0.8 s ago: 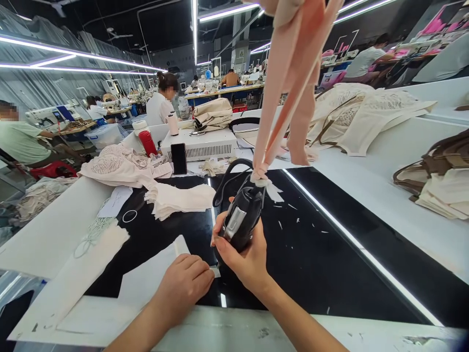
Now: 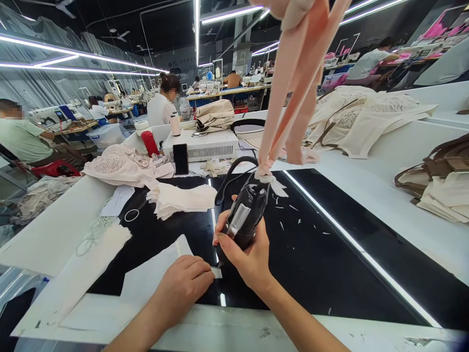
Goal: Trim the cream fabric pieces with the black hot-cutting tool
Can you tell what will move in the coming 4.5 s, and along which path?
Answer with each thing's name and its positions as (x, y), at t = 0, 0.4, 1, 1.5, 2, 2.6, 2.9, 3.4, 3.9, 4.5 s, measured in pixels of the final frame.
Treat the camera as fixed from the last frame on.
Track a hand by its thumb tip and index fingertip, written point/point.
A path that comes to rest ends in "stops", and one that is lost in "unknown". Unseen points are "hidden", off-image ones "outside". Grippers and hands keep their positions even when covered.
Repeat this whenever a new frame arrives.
black hot-cutting tool: (246, 214) (247, 216) (247, 216) (250, 213) (247, 217) (252, 225) (259, 229) (260, 230) (243, 219) (246, 219)
cream fabric piece: (157, 271) (156, 271) (157, 271) (157, 271) (157, 271) (158, 271) (159, 272) (163, 272) stops
right hand: (216, 230)/(230, 220) (216, 234)/(229, 222) (216, 232)/(231, 218) (218, 229)/(234, 219) (219, 230)/(234, 211) (220, 237)/(237, 217) (223, 239)/(242, 214) (229, 238)/(245, 210) (214, 227)/(231, 201) (217, 225)/(231, 202)

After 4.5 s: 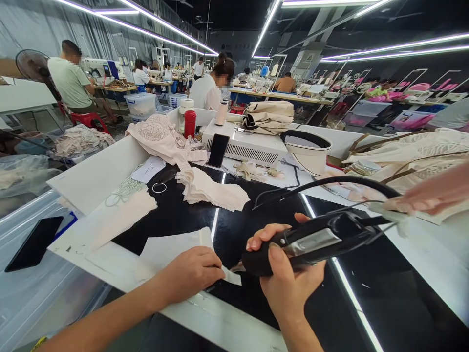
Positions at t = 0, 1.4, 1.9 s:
black hot-cutting tool: (309, 242) (324, 262) (316, 248)
cream fabric piece: (180, 251) (178, 250) (192, 248)
left hand: (221, 271)/(222, 278) (221, 272)/(222, 278) (208, 258)/(214, 261)
right hand: (266, 234)/(290, 217) (278, 250)/(307, 230) (271, 240)/(304, 223)

